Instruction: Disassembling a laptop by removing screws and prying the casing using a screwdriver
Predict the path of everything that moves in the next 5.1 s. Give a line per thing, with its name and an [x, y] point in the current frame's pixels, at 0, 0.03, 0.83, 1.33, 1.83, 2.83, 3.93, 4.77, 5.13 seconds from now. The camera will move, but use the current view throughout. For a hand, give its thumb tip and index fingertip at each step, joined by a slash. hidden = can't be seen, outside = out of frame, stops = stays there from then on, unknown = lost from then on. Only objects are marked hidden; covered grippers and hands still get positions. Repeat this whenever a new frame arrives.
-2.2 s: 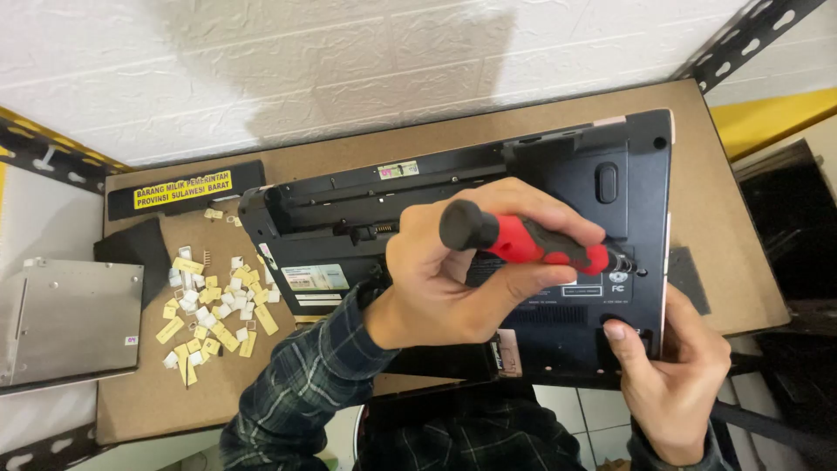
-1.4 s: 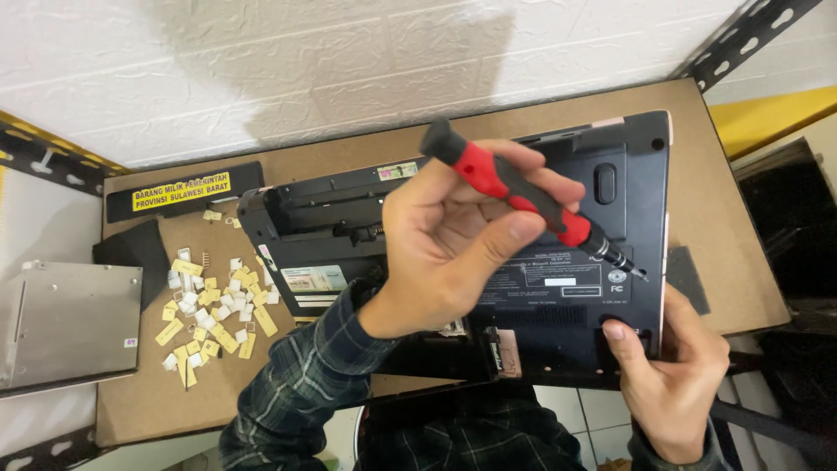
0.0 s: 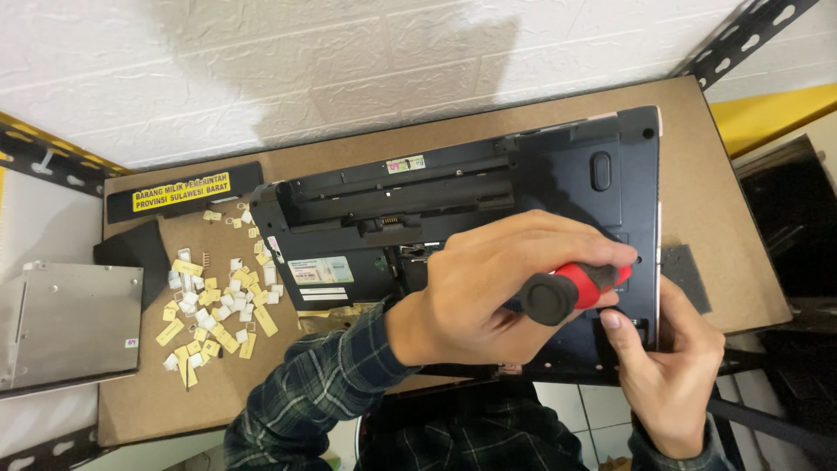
red and black screwdriver: [581, 284] [580, 285] [638, 358] [587, 229] [546, 169] [586, 189] [586, 192] [611, 187] [603, 186]
left hand: [609, 289]/[614, 255] [609, 290]/[615, 254] [666, 335]/[647, 316] [604, 247]/[602, 216] [568, 187]/[557, 158] [596, 206]/[591, 183] [594, 209]/[589, 187] [609, 216]/[618, 188] [611, 207]/[609, 165]
right hand: [609, 307]/[625, 274] [609, 306]/[625, 274] [621, 318]/[623, 306] [596, 270]/[597, 250] [577, 253]/[585, 277] [571, 263]/[598, 267] [571, 264]/[596, 266] [606, 195]/[595, 168] [606, 187]/[606, 165]

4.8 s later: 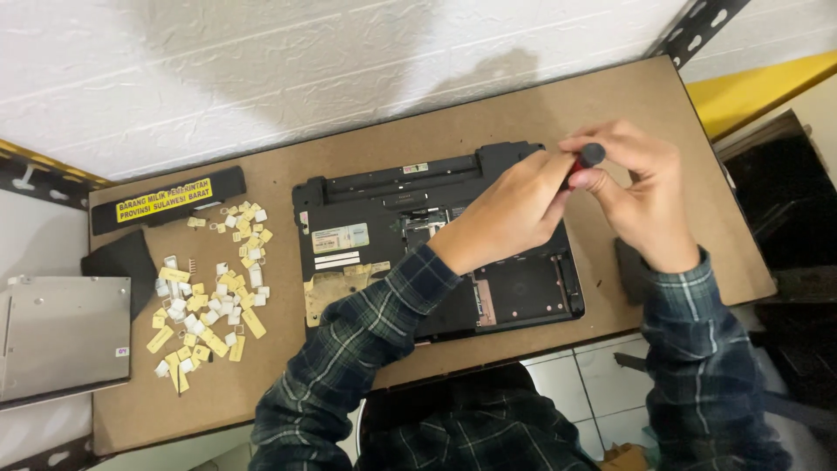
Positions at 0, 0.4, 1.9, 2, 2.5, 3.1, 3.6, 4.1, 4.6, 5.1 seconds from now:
red and black screwdriver: [578, 167] [572, 167] [579, 170] [581, 168] [576, 166] [570, 167] [565, 168] [567, 168] [557, 165] [559, 165]
left hand: [579, 197]/[586, 168] [583, 188]/[577, 145] [576, 196]/[578, 174] [565, 190]/[574, 180] [568, 194]/[551, 187] [584, 206]/[585, 166] [568, 196]/[569, 187] [566, 197]/[571, 185] [556, 188]/[556, 186] [560, 191]/[566, 171]
right hand: [570, 174]/[561, 149] [574, 168]/[572, 145] [572, 178]/[571, 145] [581, 169]/[566, 134] [578, 163]/[570, 138] [567, 172]/[564, 147] [571, 158]/[563, 156] [558, 166]/[557, 157] [557, 157]/[543, 144] [561, 187]/[578, 131]

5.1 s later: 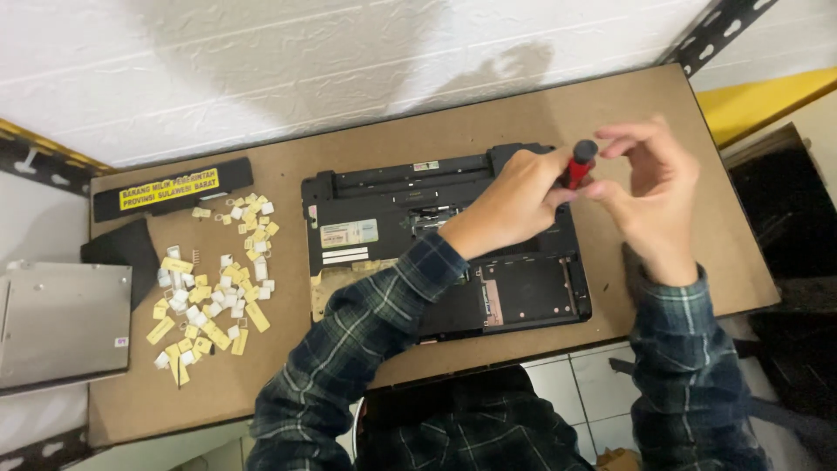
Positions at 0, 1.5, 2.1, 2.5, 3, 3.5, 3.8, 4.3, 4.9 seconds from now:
red and black screwdriver: [577, 169] [603, 185] [588, 176] [571, 181] [586, 181] [587, 178] [599, 175] [594, 177] [581, 173]
left hand: [576, 195]/[585, 175] [567, 205]/[592, 204] [573, 195]/[585, 185] [600, 216]/[590, 188] [575, 196]/[590, 186] [558, 197]/[564, 196] [602, 204]/[590, 188] [598, 201]/[586, 194] [588, 198]/[586, 197]
right hand: [583, 191]/[601, 136] [610, 188]/[592, 169] [567, 170]/[583, 156] [573, 170]/[565, 158] [594, 172]/[577, 156] [566, 185]/[576, 173] [610, 176]/[591, 165] [578, 177]/[600, 161] [609, 180]/[629, 161]

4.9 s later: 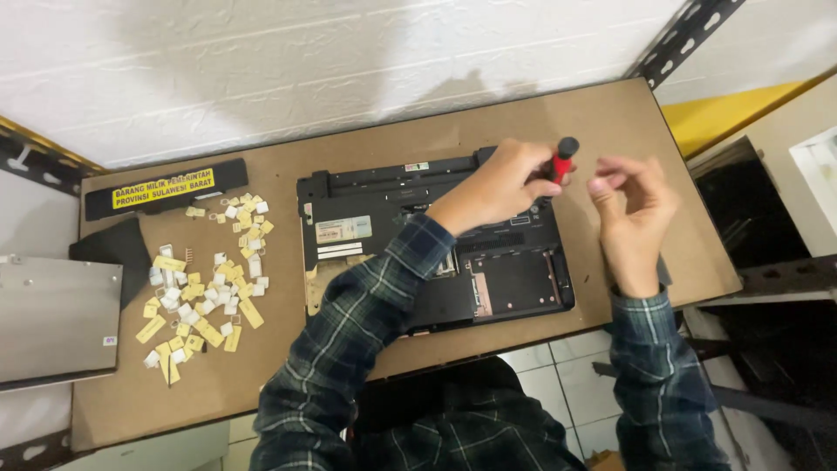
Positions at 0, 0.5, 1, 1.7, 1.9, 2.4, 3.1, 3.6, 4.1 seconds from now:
red and black screwdriver: [560, 165] [562, 146] [554, 147] [519, 133] [510, 137] [495, 157] [460, 169] [455, 172] [444, 170]
left hand: [566, 188]/[565, 187] [572, 173]/[566, 157] [564, 171]/[564, 148] [543, 152]/[540, 123] [540, 157]/[536, 126] [529, 180]/[519, 143] [493, 191]/[483, 161] [490, 186]/[475, 162] [457, 168]/[450, 157]
right hand: [585, 173]/[601, 155] [549, 211]/[556, 191] [537, 202]/[541, 199] [604, 186]/[585, 190] [583, 207]/[571, 202] [546, 213]/[546, 217] [528, 204]/[527, 210] [528, 205]/[527, 210] [546, 204]/[529, 158]

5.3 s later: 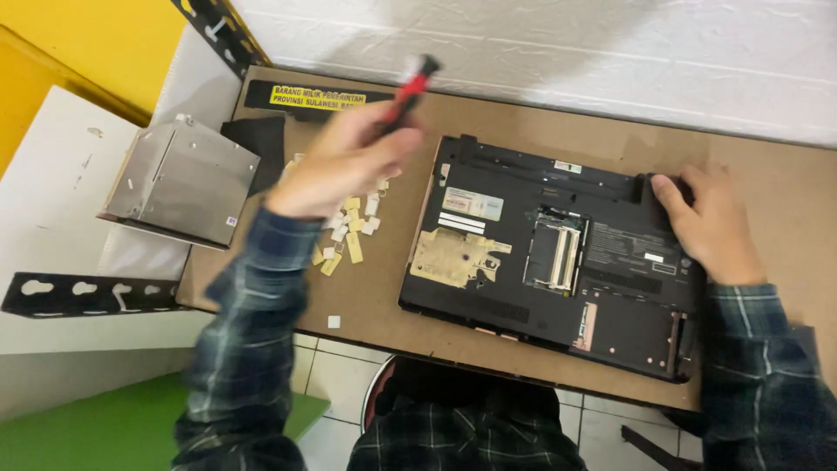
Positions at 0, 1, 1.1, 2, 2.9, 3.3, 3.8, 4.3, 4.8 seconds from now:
black laptop: [555, 255] [555, 255] [555, 255] [555, 255] [550, 258] [560, 258] [550, 259] [554, 261] [557, 276]
red and black screwdriver: [399, 105] [343, 162] [346, 167] [339, 169] [653, 150] [683, 173] [690, 191] [668, 161] [634, 134]
left hand: [418, 141]/[423, 143] [346, 183]/[343, 189] [346, 183]/[333, 190] [336, 186]/[328, 185] [634, 181]/[652, 149] [646, 189]/[682, 150] [654, 184]/[704, 157] [629, 172]/[673, 127] [613, 153]/[637, 121]
right hand: [659, 180]/[669, 195] [657, 182]/[662, 185] [659, 183]/[662, 188] [660, 184]/[661, 186] [656, 224]/[682, 192] [657, 225]/[682, 190] [653, 230]/[682, 205] [656, 232]/[675, 215] [659, 249]/[685, 227]

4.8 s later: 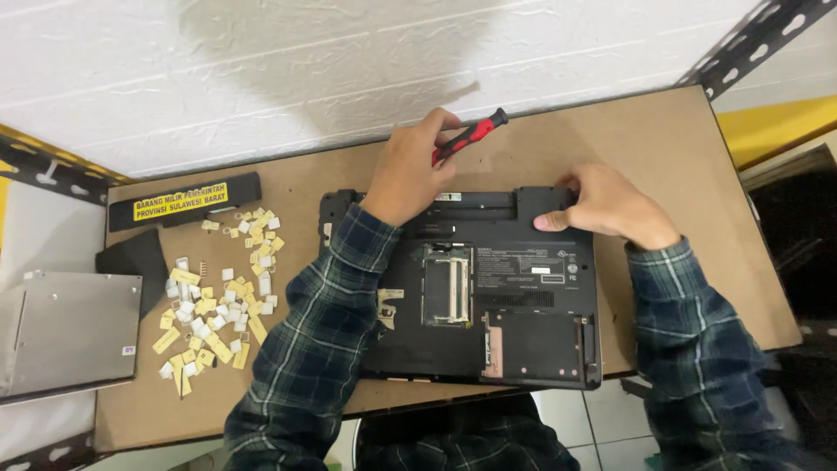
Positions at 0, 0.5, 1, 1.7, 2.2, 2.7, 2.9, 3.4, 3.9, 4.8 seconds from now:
black laptop: [455, 285] [443, 261] [431, 253] [444, 259] stops
red and black screwdriver: [462, 140] [426, 106] [429, 119] [498, 142] [508, 151] [522, 160] [527, 171] [527, 169] [530, 173] [519, 142]
left hand: [452, 162]/[459, 128] [436, 125]/[438, 92] [456, 161]/[444, 93] [501, 180]/[506, 120] [499, 178]/[506, 127] [502, 177]/[518, 126] [498, 178]/[528, 125] [498, 184]/[524, 121] [501, 177]/[538, 122] [521, 172]/[515, 111]
right hand: [527, 231]/[550, 199] [546, 210]/[567, 147] [539, 212]/[592, 136] [521, 202]/[540, 154] [520, 198]/[551, 153] [518, 198]/[545, 155] [522, 200]/[547, 154] [520, 197]/[544, 155] [519, 198]/[542, 157] [522, 170]/[523, 170]

